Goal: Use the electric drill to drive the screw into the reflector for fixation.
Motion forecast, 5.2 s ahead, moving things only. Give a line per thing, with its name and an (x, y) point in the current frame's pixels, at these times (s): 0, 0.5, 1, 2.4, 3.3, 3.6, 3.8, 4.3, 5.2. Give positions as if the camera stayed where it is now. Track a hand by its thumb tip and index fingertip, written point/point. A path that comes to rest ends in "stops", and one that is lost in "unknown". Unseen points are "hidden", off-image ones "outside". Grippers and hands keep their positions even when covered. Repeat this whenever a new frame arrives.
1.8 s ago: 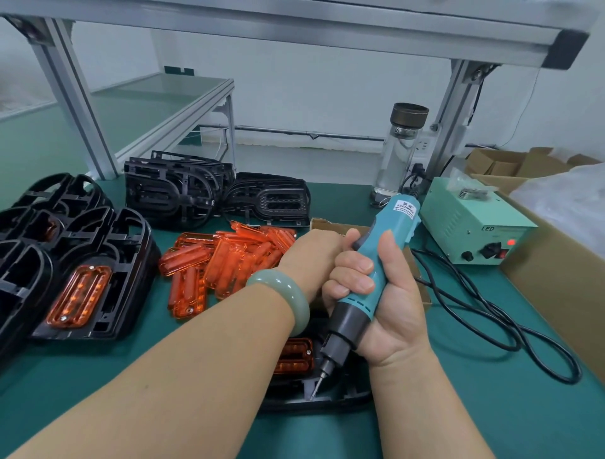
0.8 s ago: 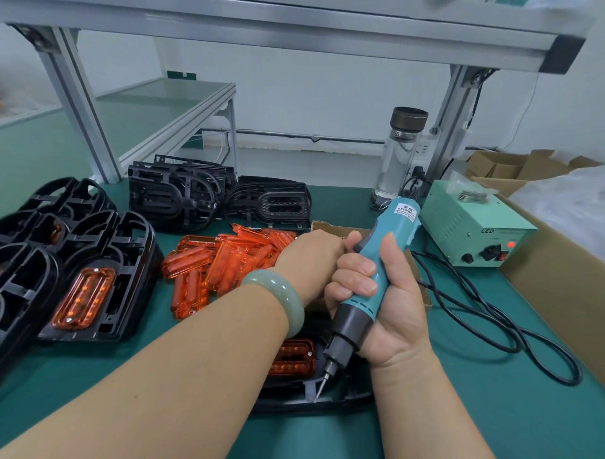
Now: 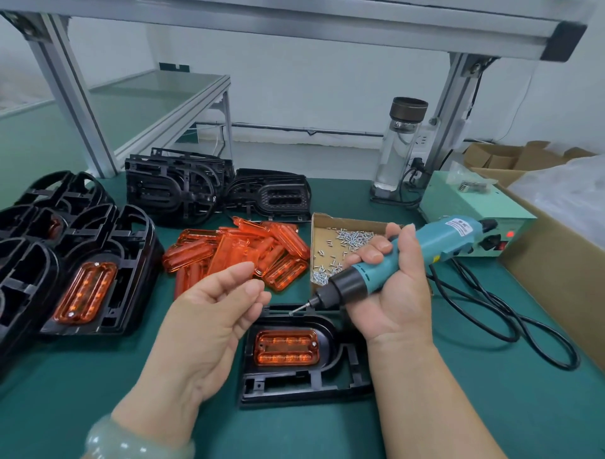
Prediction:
teal electric screwdriver: (402, 257) (409, 267) (409, 266) (413, 259) (407, 265) (411, 264) (418, 262) (416, 257) (390, 244)
small silver screw: (258, 275) (273, 289) (285, 295) (290, 299) (292, 297) (287, 301) (296, 300) (294, 313) (284, 347)
left hand: (258, 285)/(256, 268) (272, 299)/(275, 283) (280, 298)/(291, 292) (284, 293)/(294, 312) (286, 300)/(296, 293) (290, 313)/(288, 277) (259, 326)/(264, 308) (267, 358)/(273, 324) (301, 370)/(297, 327)
right hand: (406, 225)/(390, 227) (416, 224)/(403, 241) (418, 226)/(404, 236) (414, 221)/(404, 234) (412, 228)/(401, 237) (416, 226)/(403, 239) (419, 222)/(410, 238) (404, 221)/(401, 235) (352, 228)/(354, 228)

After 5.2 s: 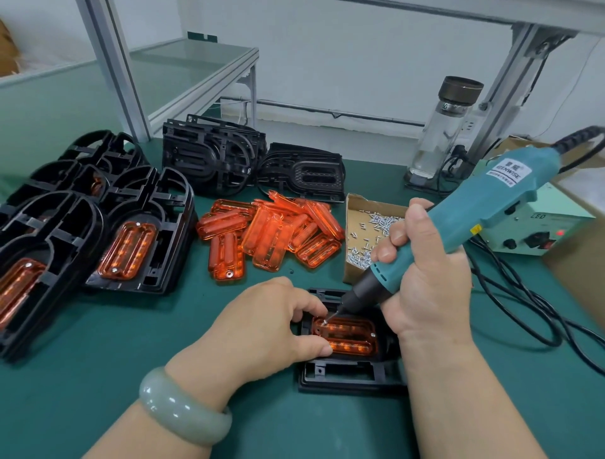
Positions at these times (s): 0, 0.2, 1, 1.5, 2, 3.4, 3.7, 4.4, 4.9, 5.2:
teal electric screwdriver: (449, 227) (446, 225) (439, 215) (418, 195) (397, 188) (418, 198) (417, 196) (424, 192) (457, 229) (458, 237)
black plastic base with orange reflector: (354, 346) (354, 346) (354, 346) (354, 346) (354, 346) (354, 346) (354, 346) (354, 346) (366, 349) (373, 353)
small silver screw: (324, 323) (323, 323) (321, 327) (318, 329) (313, 331) (318, 330) (319, 329) (320, 328) hidden hidden
left hand: (336, 347)/(331, 305) (336, 347)/(331, 305) (334, 347)/(330, 306) (336, 348)/(332, 310) (337, 347)/(327, 334) (336, 342)/(331, 305) (335, 341)/(333, 306) (334, 341)/(325, 309) (366, 343)/(362, 285) (369, 393)/(374, 287)
right hand: (407, 208)/(409, 208) (401, 208)/(405, 205) (384, 208)/(389, 201) (359, 207)/(356, 190) (338, 211)/(328, 191) (357, 211)/(353, 194) (361, 197)/(355, 192) (378, 208)/(350, 187) (464, 204)/(427, 198) (473, 202)/(434, 202)

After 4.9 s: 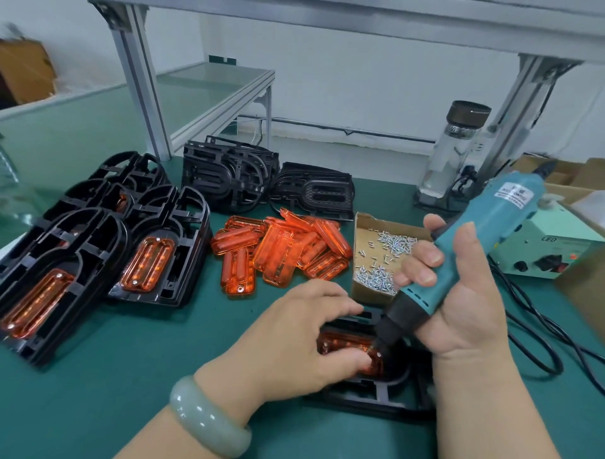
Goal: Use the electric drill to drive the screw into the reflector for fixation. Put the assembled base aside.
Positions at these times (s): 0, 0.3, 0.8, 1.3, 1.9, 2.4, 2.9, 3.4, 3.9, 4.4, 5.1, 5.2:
teal electric screwdriver: (460, 252) (461, 260) (456, 268) (435, 260) (420, 266) (420, 265) (417, 270) (415, 272) (411, 264) (409, 261) (409, 272) (410, 274)
black plastic base with orange reflector: (369, 367) (377, 371) (231, 261) (151, 254) (159, 243) (146, 266) (110, 306) (113, 314) stops
black plastic base: (315, 189) (315, 189) (315, 189) (315, 189) (315, 189) (315, 189) (315, 189) (315, 189) (315, 189) (327, 190) (336, 177) (343, 170)
left hand: (371, 362)/(368, 303) (373, 413)/(380, 306) (260, 308)/(223, 230) (194, 277)/(126, 243) (206, 253)/(133, 214) (200, 263)/(130, 218) (200, 260)/(139, 219) (310, 242)/(307, 217) (325, 187)/(313, 161) (327, 209)/(323, 164) (333, 165)/(337, 152) (331, 159)/(336, 147)
right hand: (467, 228)/(431, 221) (475, 226)/(438, 225) (438, 229)/(389, 218) (405, 233)/(360, 221) (443, 238)/(401, 230) (439, 234)/(398, 226) (421, 232)/(395, 232) (409, 237)/(387, 236) (405, 237)/(381, 234) (400, 236)/(379, 233) (400, 235)/(381, 235) (404, 235)/(383, 236)

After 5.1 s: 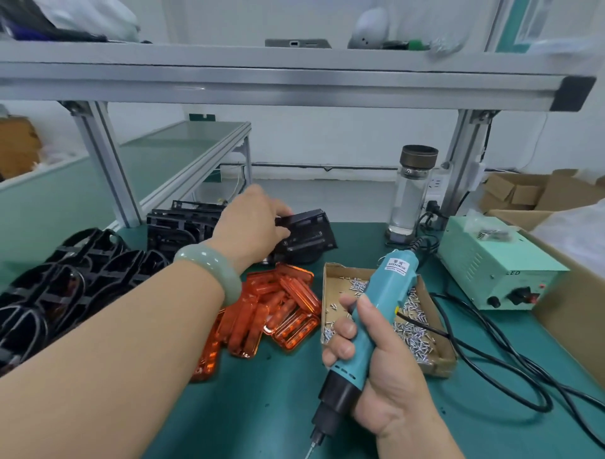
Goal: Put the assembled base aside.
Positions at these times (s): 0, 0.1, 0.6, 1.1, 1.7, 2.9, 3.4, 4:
teal electric screwdriver: (369, 336) (370, 338) (389, 336) (374, 341) (403, 337) (391, 335) (388, 337) (384, 336)
black plastic base: (293, 237) (296, 231) (278, 320) (275, 375) (280, 427) (294, 436) stops
orange reflector: hidden hidden hidden hidden hidden (247, 317) (249, 311) (260, 330)
left hand: (290, 224)/(294, 210) (285, 221)/(290, 207) (222, 327)/(254, 298) (247, 359)/(245, 321) (271, 357)/(284, 367) (268, 321)/(230, 288) (264, 316)/(240, 296) (254, 312)/(290, 327)
right hand: (354, 298)/(338, 297) (358, 298)/(341, 296) (396, 291)/(363, 284) (371, 295)/(342, 294) (406, 282)/(374, 282) (386, 292)/(360, 289) (380, 293)/(356, 290) (377, 292)/(353, 290)

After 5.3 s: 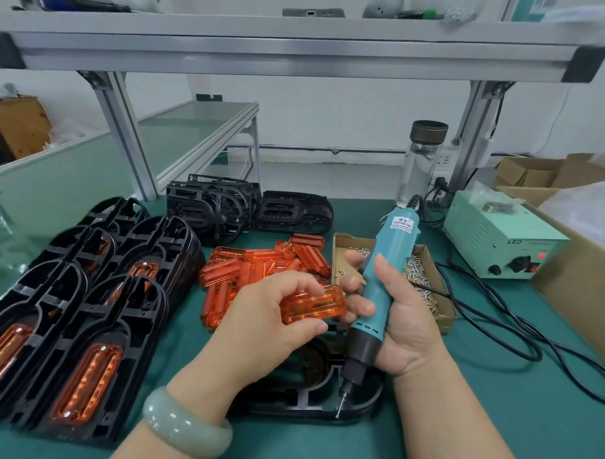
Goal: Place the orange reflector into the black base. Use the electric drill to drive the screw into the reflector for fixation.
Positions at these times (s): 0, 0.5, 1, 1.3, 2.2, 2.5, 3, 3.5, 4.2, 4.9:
teal electric screwdriver: (380, 291) (385, 292) (388, 292) (386, 292) (401, 290) (401, 289) (400, 287) (402, 286) (389, 291) (395, 286)
orange reflector: (313, 304) (289, 358) (285, 366) stops
left hand: (327, 324)/(330, 297) (300, 366)/(310, 353) (297, 377)/(308, 346) (289, 356)/(307, 348) (334, 302)/(346, 293) (369, 278)/(371, 286) (365, 271)/(371, 282) (370, 267)/(376, 279) (285, 269)/(286, 256) (276, 297)/(274, 282)
right hand: (371, 256)/(346, 254) (379, 254)/(356, 252) (385, 251)/(361, 252) (384, 251)/(359, 252) (400, 248)/(373, 246) (400, 248)/(372, 246) (400, 249)/(372, 247) (410, 251)/(373, 245) (389, 250)/(363, 247) (406, 250)/(388, 245)

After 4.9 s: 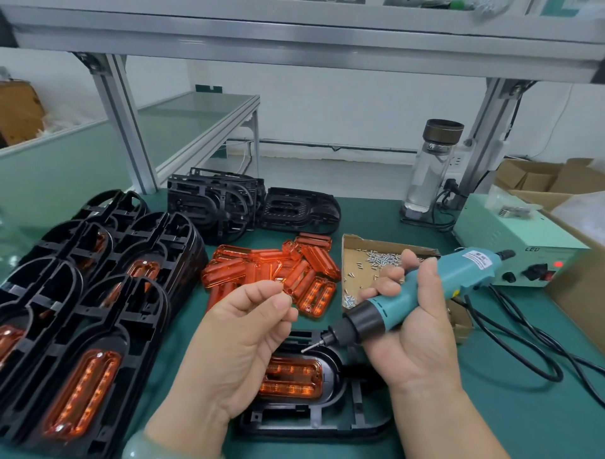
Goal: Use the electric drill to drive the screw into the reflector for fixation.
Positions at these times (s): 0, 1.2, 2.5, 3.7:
teal electric screwdriver: (416, 295) (446, 297) stops
small silver screw: (283, 285) (307, 327) (314, 325) (316, 323)
left hand: (290, 305)/(287, 289) (306, 333)/(319, 331) (308, 321)/(322, 323) (311, 322)/(321, 316)
right hand: (429, 258)/(409, 251) (457, 256)/(439, 257) (448, 253)/(439, 263) (442, 253)/(435, 266)

